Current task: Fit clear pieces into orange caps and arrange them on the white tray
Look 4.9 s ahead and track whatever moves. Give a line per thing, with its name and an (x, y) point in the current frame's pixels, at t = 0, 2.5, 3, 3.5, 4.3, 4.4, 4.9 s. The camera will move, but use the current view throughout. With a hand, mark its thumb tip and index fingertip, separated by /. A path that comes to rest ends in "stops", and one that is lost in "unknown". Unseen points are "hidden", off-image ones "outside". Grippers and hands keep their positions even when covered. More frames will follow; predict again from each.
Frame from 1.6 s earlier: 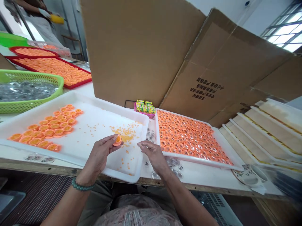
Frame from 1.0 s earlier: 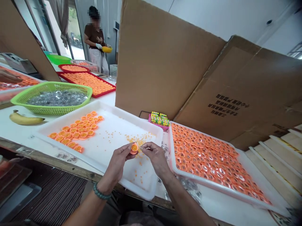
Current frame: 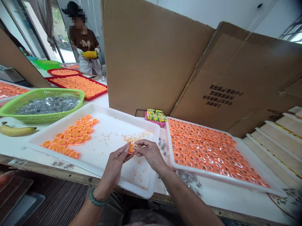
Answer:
orange plastic cap: hidden hidden hidden (76, 153) (98, 148) (105, 148) (133, 154)
left hand: (131, 147)/(133, 143) (137, 150)/(135, 150) (106, 143)/(107, 143) (75, 156)/(76, 150) (99, 150)/(98, 147) (106, 149)/(104, 146) (135, 157)/(133, 150)
right hand: (135, 147)/(135, 144) (210, 133)/(210, 136) (136, 168)/(133, 166) (140, 165)/(136, 167) (140, 165)/(137, 169) (139, 165)/(136, 163) (138, 154)/(135, 153)

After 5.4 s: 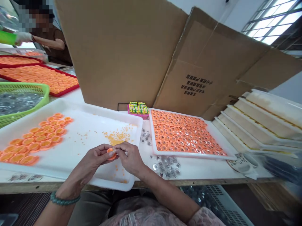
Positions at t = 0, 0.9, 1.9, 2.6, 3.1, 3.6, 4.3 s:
orange plastic cap: (111, 154) (108, 148) stops
clear plastic piece: hidden hidden hidden hidden hidden (146, 158) (122, 144)
left hand: (114, 152)/(115, 150) (109, 143)/(110, 144) (114, 147)/(111, 145) (114, 147)/(112, 145) (114, 146)/(112, 144) (114, 146)/(112, 145) (110, 145)/(113, 142)
right hand: (116, 150)/(110, 149) (143, 154)/(140, 153) (150, 168)/(146, 165) (145, 174)/(144, 177) (150, 163)/(148, 165) (148, 162)/(145, 160) (124, 149)/(122, 143)

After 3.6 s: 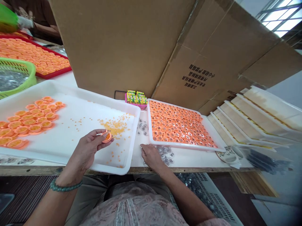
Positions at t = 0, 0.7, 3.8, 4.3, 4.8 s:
clear plastic piece: (142, 147) (118, 132) hidden hidden hidden
left hand: (110, 133)/(108, 132) (106, 132)/(110, 129) (119, 137)/(116, 135) (59, 123)/(60, 120) (50, 128)/(53, 124)
right hand: (144, 151)/(141, 149) (120, 137)/(118, 130) (192, 111)/(192, 114) (141, 159)/(137, 154) (141, 160)/(137, 155)

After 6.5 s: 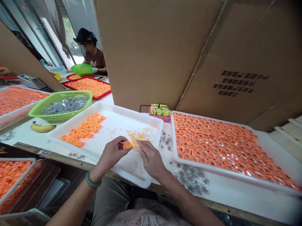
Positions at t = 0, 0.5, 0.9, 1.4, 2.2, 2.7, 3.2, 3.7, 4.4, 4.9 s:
clear plastic piece: hidden hidden hidden hidden hidden hidden (171, 168) (137, 148) (128, 148) (139, 143)
left hand: (131, 146)/(128, 143) (131, 148)/(129, 145) (132, 149)/(130, 145) (131, 151)/(131, 144) (132, 153)/(131, 147) (133, 152)/(130, 145) (133, 150)/(134, 145) (134, 156)/(132, 150) (132, 155)/(131, 150) (132, 153)/(130, 148)
right hand: (142, 151)/(136, 141) (132, 152)/(126, 147) (129, 149)/(129, 150) (135, 150)/(127, 147) (133, 150)/(128, 147) (162, 166)/(156, 163) (174, 172)/(170, 174) (142, 151)/(137, 150) (130, 151)/(128, 154) (140, 143)/(139, 140)

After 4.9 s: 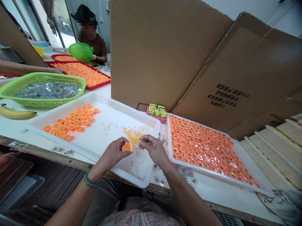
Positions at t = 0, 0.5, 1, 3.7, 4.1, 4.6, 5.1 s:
clear plastic piece: (140, 142) (137, 146) (129, 149) hidden hidden hidden hidden
left hand: (132, 152)/(129, 146) (132, 153)/(130, 148) (134, 157)/(133, 153) (129, 141)/(128, 141) (74, 132)/(69, 130) (79, 136)/(74, 134) (82, 138)/(79, 135)
right hand: (141, 142)/(139, 139) (137, 148)/(139, 145) (129, 150)/(130, 147) unknown

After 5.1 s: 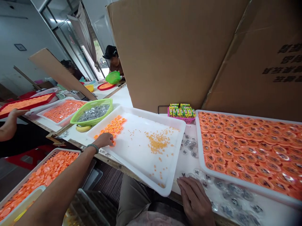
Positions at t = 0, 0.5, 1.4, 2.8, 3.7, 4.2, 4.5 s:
orange plastic cap: (113, 143) (139, 140) (152, 151) (148, 153) stops
left hand: (115, 143)/(112, 141) (142, 143)/(139, 140) (153, 155)/(153, 145) (152, 152)/(152, 147) (151, 148)/(152, 148) stops
right hand: (183, 189)/(178, 181) (190, 183)/(186, 175) (159, 158)/(155, 148) (185, 164)/(180, 159) (183, 178)/(183, 176) (182, 181)/(183, 175) (186, 179)/(183, 175)

